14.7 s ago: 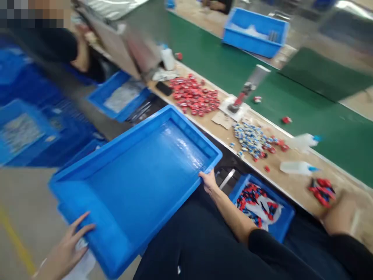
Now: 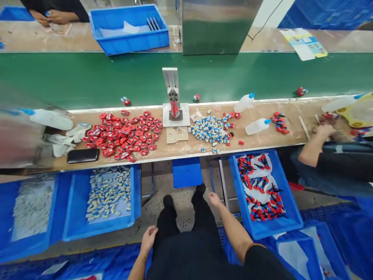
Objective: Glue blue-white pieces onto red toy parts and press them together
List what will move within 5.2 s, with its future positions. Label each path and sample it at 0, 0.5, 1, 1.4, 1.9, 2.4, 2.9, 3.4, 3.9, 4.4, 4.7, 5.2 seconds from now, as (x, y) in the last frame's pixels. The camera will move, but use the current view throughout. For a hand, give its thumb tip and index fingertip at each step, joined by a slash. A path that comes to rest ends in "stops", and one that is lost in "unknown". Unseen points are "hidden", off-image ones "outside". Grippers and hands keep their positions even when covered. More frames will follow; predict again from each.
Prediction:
red toy car body: hidden hidden hidden hidden (152, 147) (163, 139) (162, 138) (164, 123) (168, 127) (169, 127) (173, 130) (173, 130)
thin wooden glue stick: hidden hidden hidden hidden (195, 155) (194, 146) (188, 123) (184, 120) (178, 130) (180, 124) (175, 126) (174, 127)
left hand: (155, 222)/(154, 226) (148, 153)/(149, 151) (155, 148)/(155, 145) (153, 151)/(154, 143) (152, 150)/(155, 144) (163, 141)/(161, 134) (162, 138)/(164, 136) (168, 126)/(166, 122) (172, 129)/(170, 125) (172, 129)/(170, 125) (175, 133)/(174, 128) (175, 133)/(175, 128)
right hand: (204, 186)/(205, 184) (199, 168)/(201, 172) (188, 154)/(186, 155) (188, 157)/(185, 156) (196, 157)/(193, 156) (196, 147)/(193, 148) (189, 125)/(187, 125) (184, 122)/(183, 121) (178, 130)/(178, 132) (180, 123)/(183, 125) (176, 124)/(180, 126) (176, 126)/(178, 128)

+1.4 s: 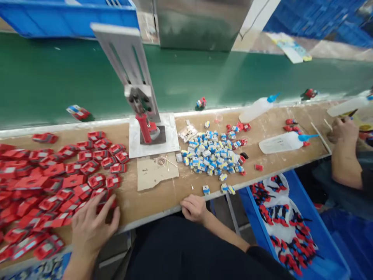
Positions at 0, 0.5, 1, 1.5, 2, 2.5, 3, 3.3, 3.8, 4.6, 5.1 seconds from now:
red toy car body: hidden (108, 205) (128, 189) (130, 181) (127, 159) (139, 161) (140, 162) (148, 169) (148, 168) (143, 165) (146, 165)
thin wooden glue stick: hidden (195, 205) (190, 188) (179, 157) (170, 148) (160, 163) (162, 156) (151, 164) (151, 164) (159, 162) (150, 166)
left hand: (113, 208)/(113, 195) (109, 210)/(113, 200) (129, 193)/(124, 179) (130, 182)/(133, 178) (135, 167)/(131, 156) (146, 166)/(143, 156) (147, 167)/(142, 157) (154, 173)/(151, 163) (154, 173)/(152, 163) (149, 167)/(147, 161) (152, 168)/(150, 162)
right hand: (182, 206)/(177, 207) (197, 209)/(192, 211) (195, 192)/(190, 195) (180, 159)/(175, 161) (169, 154)/(168, 151) (161, 164)/(159, 167) (162, 155)/(168, 157) (153, 162)/(163, 163) (153, 162)/(159, 164) (159, 160)/(164, 164) (152, 165)/(157, 167)

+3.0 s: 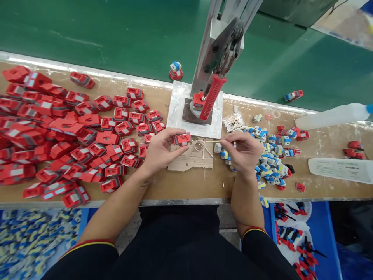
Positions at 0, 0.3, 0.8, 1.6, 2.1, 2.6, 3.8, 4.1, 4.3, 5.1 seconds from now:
red toy car body: (182, 139) (191, 150) (190, 150) (184, 144) (187, 145) (186, 146) (195, 152) (191, 147) (188, 145) (188, 143)
thin wooden glue stick: (214, 141) (204, 148) (199, 146) (203, 146) (196, 149) (203, 147) (212, 156) (204, 151) hidden hidden
blue-white toy piece: hidden hidden hidden hidden hidden hidden (228, 160) (213, 142) (207, 148) (197, 149)
left hand: (189, 147)/(185, 135) (196, 157)/(195, 145) (196, 157)/(195, 145) (190, 148)/(190, 141) (192, 150)/(194, 143) (191, 149)/(193, 142) (200, 164)/(197, 145) (197, 158)/(195, 139) (194, 153)/(192, 137) (189, 153)/(192, 141)
right hand: (217, 141)/(220, 145) (211, 146)/(217, 150) (204, 145)/(208, 150) (204, 144)/(207, 150) (199, 148)/(205, 152) (207, 146)/(212, 152) (229, 169)/(229, 157) (212, 151)/(217, 140) (202, 155)/(207, 144) (192, 152)/(198, 146)

